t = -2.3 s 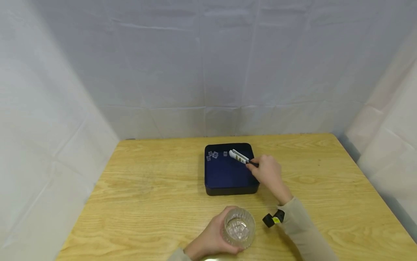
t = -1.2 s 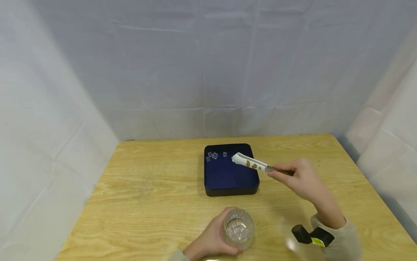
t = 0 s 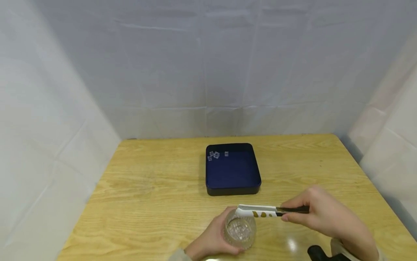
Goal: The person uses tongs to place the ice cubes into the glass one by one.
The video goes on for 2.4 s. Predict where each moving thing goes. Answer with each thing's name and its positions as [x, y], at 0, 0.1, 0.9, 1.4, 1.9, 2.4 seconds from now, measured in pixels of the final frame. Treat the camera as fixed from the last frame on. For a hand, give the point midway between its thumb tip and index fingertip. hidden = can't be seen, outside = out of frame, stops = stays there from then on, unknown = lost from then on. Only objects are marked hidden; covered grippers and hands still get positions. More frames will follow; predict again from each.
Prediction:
white-tipped metal tongs: hidden [272, 213] [268, 218] [267, 218] [265, 210] [259, 189]

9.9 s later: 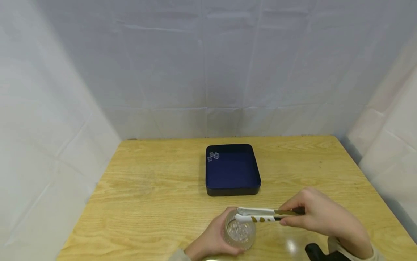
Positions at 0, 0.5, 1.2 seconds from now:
white-tipped metal tongs: [270, 215] [271, 209] [264, 183]
right hand: [271, 217] [271, 210] [262, 189]

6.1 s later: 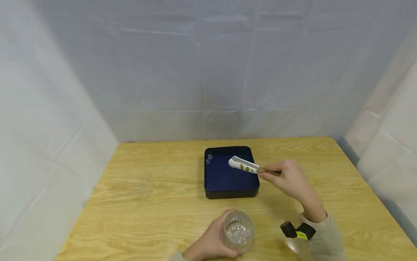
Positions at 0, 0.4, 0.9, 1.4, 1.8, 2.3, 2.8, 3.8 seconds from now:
white-tipped metal tongs: hidden [264, 173] [272, 190] [269, 212] [264, 221] [263, 220] [264, 219] [249, 172]
clear ice cube: hidden [237, 165] [238, 183] hidden hidden hidden hidden hidden

